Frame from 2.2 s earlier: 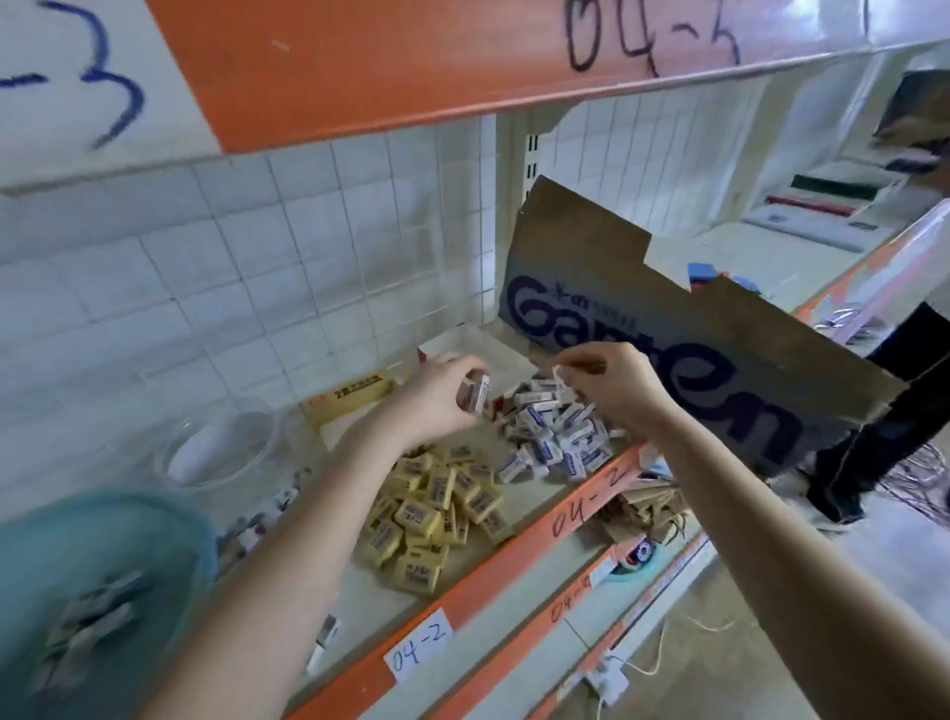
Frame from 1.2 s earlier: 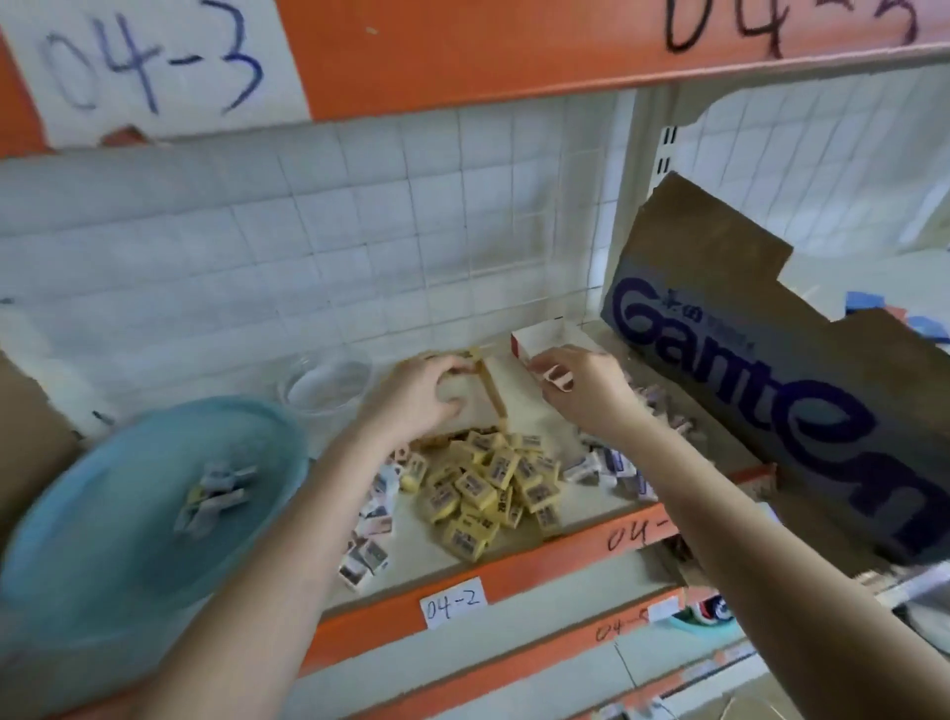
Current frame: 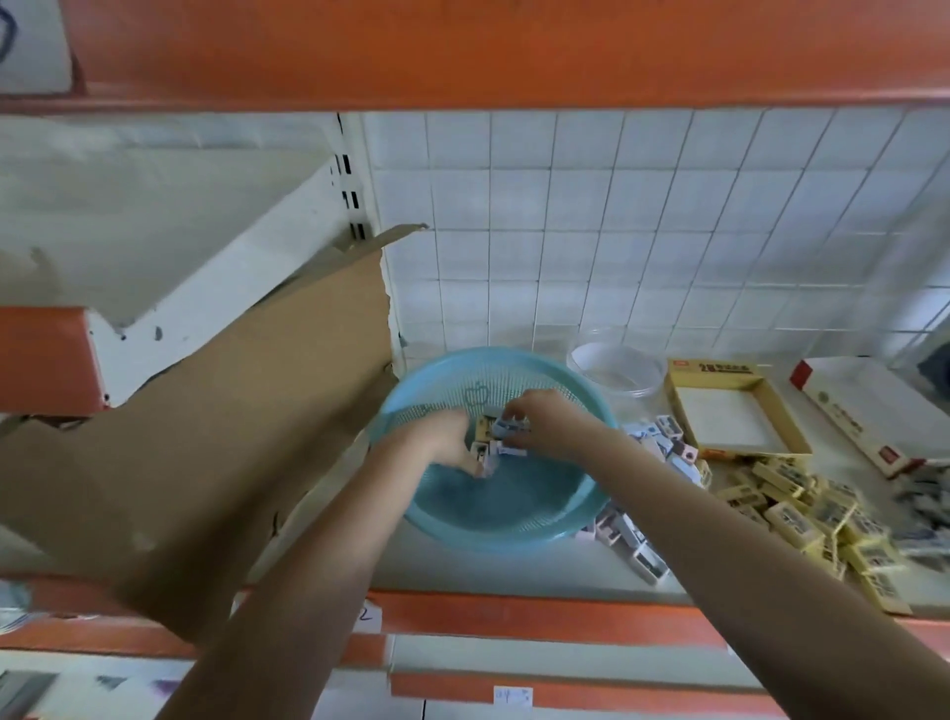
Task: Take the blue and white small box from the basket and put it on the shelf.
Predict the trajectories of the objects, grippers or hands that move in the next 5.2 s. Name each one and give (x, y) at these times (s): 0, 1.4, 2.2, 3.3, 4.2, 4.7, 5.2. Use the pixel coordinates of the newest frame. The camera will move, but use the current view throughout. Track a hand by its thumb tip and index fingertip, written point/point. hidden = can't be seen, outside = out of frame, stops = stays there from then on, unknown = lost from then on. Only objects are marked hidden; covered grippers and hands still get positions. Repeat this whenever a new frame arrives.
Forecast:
small pastel sharpener: (484, 459) (618, 424) hidden hidden hidden hidden hidden
small blue sharpener: (509, 428) (683, 427) hidden hidden hidden hidden hidden
yellow small box: (482, 429) (482, 429) (482, 429) (460, 402) (742, 415) (849, 482) hidden
small blue sharpener: hidden hidden (511, 440) (499, 397) (701, 413) (712, 429) hidden
left hand: (488, 474)/(465, 452) (636, 443)/(632, 396) (450, 445)/(457, 410) (450, 415)/(453, 395) (730, 430)/(727, 401) (738, 451)/(750, 420) (518, 416)/(525, 389)
right hand: (500, 433)/(503, 415) (698, 408)/(676, 383) (527, 416)/(501, 399) (501, 398)/(487, 381) (756, 433)/(753, 408) (822, 499)/(808, 456) (637, 419)/(618, 396)

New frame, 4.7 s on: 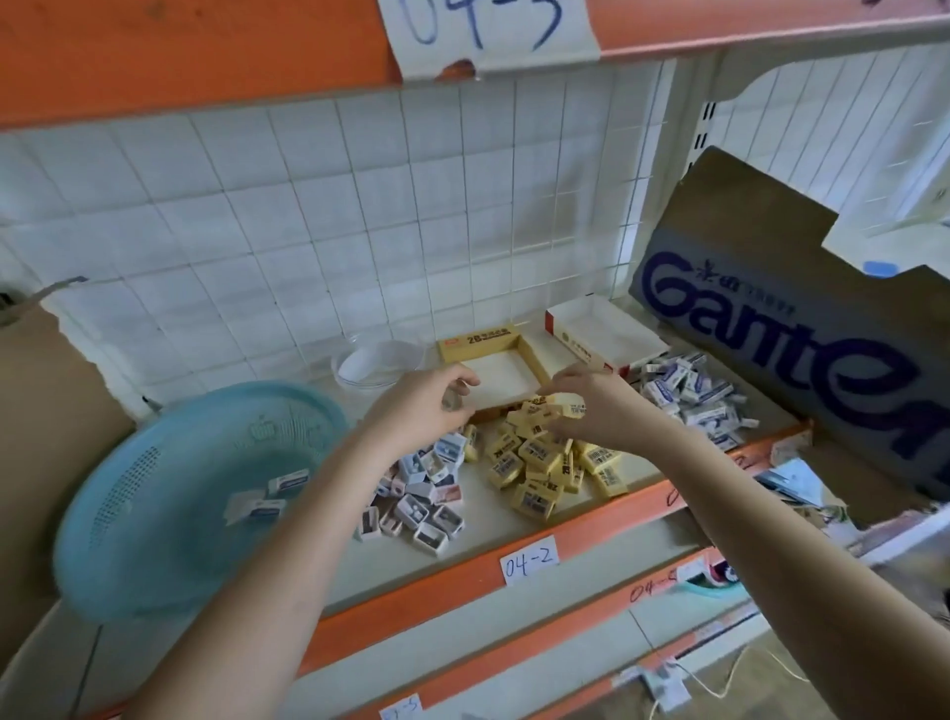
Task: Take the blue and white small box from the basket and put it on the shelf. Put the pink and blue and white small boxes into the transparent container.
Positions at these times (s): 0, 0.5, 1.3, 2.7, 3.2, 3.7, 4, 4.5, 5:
blue and white small box: (266, 511) (266, 511) (264, 439) (695, 364) hidden hidden hidden hidden hidden
blue and white small box: (288, 482) (288, 482) (321, 396) (729, 378) hidden hidden hidden hidden hidden
left hand: (475, 409)/(483, 378) (272, 446)/(276, 416) (248, 460)/(245, 449) (681, 370)/(689, 352) (675, 382)/(668, 361) (690, 378)/(672, 350) (598, 378)/(563, 341) (556, 435)/(539, 412) (334, 461)/(302, 427)
right hand: (547, 425)/(536, 393) (380, 411)/(360, 394) (311, 405)/(297, 397) (737, 385)/(716, 364) (693, 373)/(676, 351) (710, 368)/(696, 355) (647, 363)/(631, 337) (565, 424)/(541, 390) (445, 383)/(426, 354)

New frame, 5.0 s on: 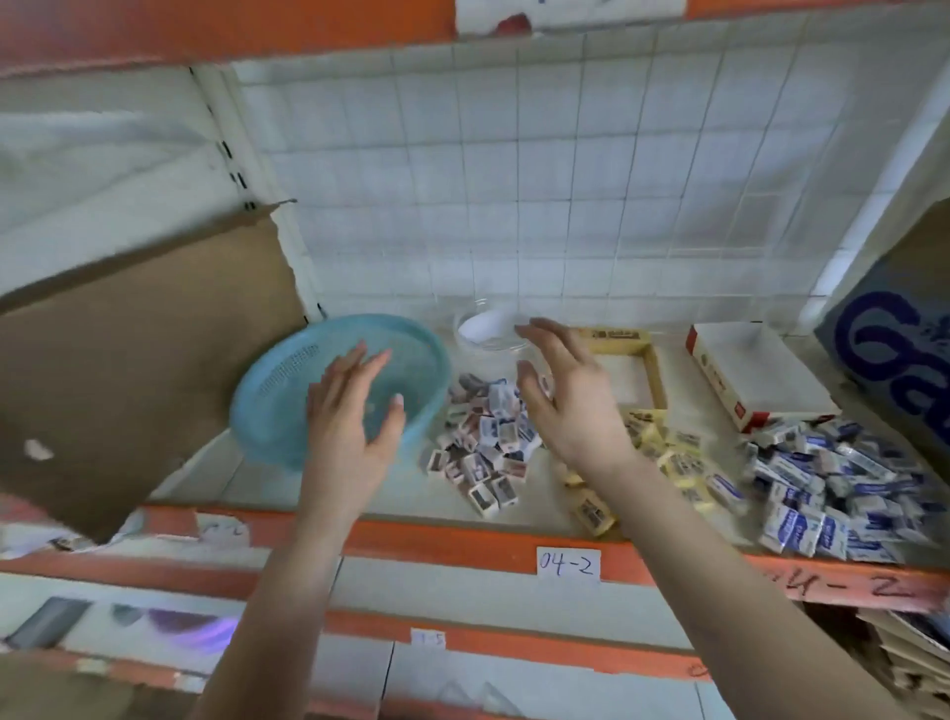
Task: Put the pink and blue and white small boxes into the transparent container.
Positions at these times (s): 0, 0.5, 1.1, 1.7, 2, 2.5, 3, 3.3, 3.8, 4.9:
light blue plastic basket: (338, 389) (335, 391) (291, 677) outside (475, 637) (486, 555) (469, 591) stops
left hand: (413, 394)/(401, 358) (283, 411)/(233, 387) (221, 695)/(145, 619) outside (427, 661)/(398, 603) (447, 561)/(425, 520) (455, 634)/(438, 580) (485, 692)/(467, 609) (502, 613)/(480, 521) (465, 437)/(472, 393)
right hand: (530, 359)/(524, 328) (380, 420)/(423, 359) (417, 648)/(422, 558) outside/(531, 708) (537, 651)/(542, 599) (531, 569)/(542, 534) (524, 624)/(534, 577) (528, 699)/(535, 637) (646, 626)/(642, 551) (471, 449)/(492, 380)

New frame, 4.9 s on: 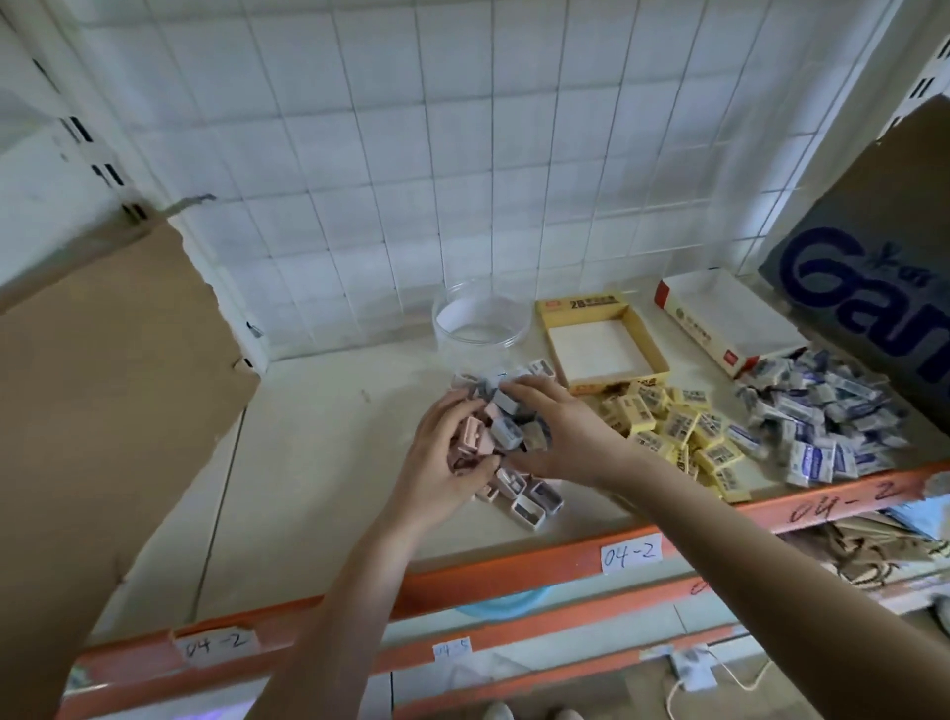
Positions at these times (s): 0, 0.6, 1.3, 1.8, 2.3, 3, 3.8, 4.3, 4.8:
handful of pink sharpeners: (472, 436) (456, 436) (470, 440) (462, 447) (446, 443) (458, 399) (463, 298) (495, 336) (495, 336)
handful of blue and pink sharpeners: hidden hidden (509, 427) (507, 431) (505, 423) (507, 393) (506, 291) (498, 353) (498, 353)
left hand: (494, 450)/(484, 398) (465, 418)/(462, 379) (490, 448)/(461, 401) (483, 455)/(471, 415) (465, 445)/(457, 413) (482, 410)/(472, 380) (477, 318)/(474, 287) (460, 314)/(457, 274) (482, 435)/(460, 372)
right hand: (501, 460)/(500, 378) (472, 447)/(474, 369) (507, 435)/(500, 388) (506, 447)/(505, 401) (508, 440)/(503, 407) (513, 411)/(494, 368) (505, 307)/(489, 258) (501, 297)/(483, 274) (502, 431)/(470, 375)

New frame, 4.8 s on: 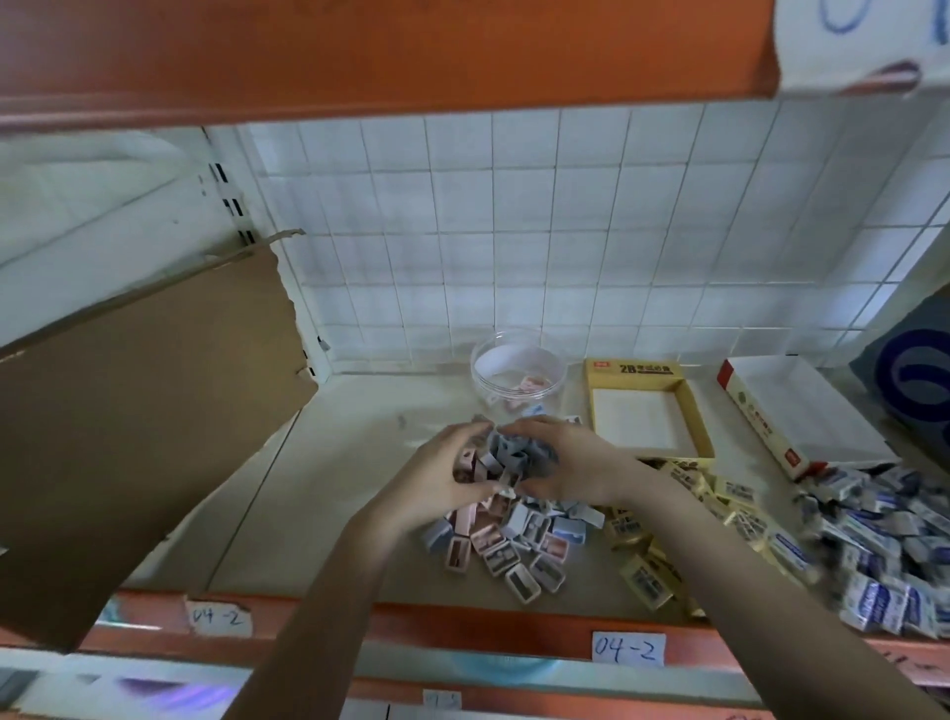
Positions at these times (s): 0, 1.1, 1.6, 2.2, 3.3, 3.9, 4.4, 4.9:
handful of pastel sharpeners: (472, 463) (466, 463) (467, 407) (499, 356) (508, 388) hidden hidden hidden
handful of pastel sharpeners: (527, 457) (541, 473) (543, 424) (553, 347) (526, 394) hidden hidden hidden
handful of pastel sharpeners: hidden hidden hidden hidden (481, 503) (469, 482) (483, 500) (474, 504)
handful of pastel sharpeners: hidden hidden hidden hidden (549, 500) (553, 481) (541, 493) (538, 502)
left hand: (498, 482)/(489, 416) (476, 476)/(470, 451) (474, 423)/(465, 397) (512, 365)/(510, 342) (509, 530)/(504, 483) (484, 501)/(476, 458) (503, 524)/(498, 473) (493, 524)/(495, 488)
right hand: (516, 483)/(497, 421) (530, 486)/(517, 458) (542, 426)/(523, 409) (558, 350)/(544, 334) (527, 518)/(511, 488) (542, 493)/(537, 456) (520, 507)/(519, 473) (519, 518)/(512, 474)

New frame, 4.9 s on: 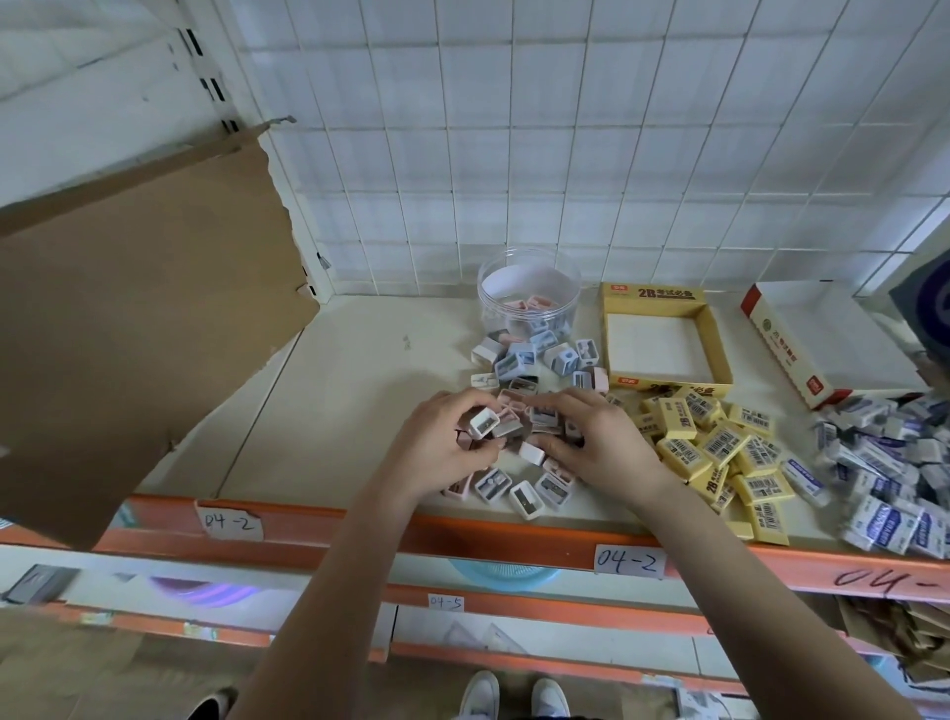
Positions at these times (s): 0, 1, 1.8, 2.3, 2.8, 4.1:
handful of pastel sharpeners: (481, 425) (478, 429) (500, 256) (516, 300) (516, 300) hidden
handful of pastel sharpeners: (546, 423) (549, 426) (573, 246) (543, 298) (543, 298) hidden
handful of pastel sharpeners: hidden hidden (488, 351) (488, 351) (489, 349) (493, 394)
handful of pastel sharpeners: hidden hidden (572, 353) (572, 353) (576, 352) (546, 382)
left hand: (500, 443)/(502, 409) (503, 438)/(506, 420) (513, 272)/(515, 247) (509, 280)/(509, 228) (503, 350)/(483, 315) (499, 408)/(524, 385)
right hand: (527, 437)/(520, 395) (529, 440)/(522, 390) (555, 263)/(548, 234) (549, 262)/(551, 229) (582, 350)/(581, 322) (547, 387)/(539, 369)

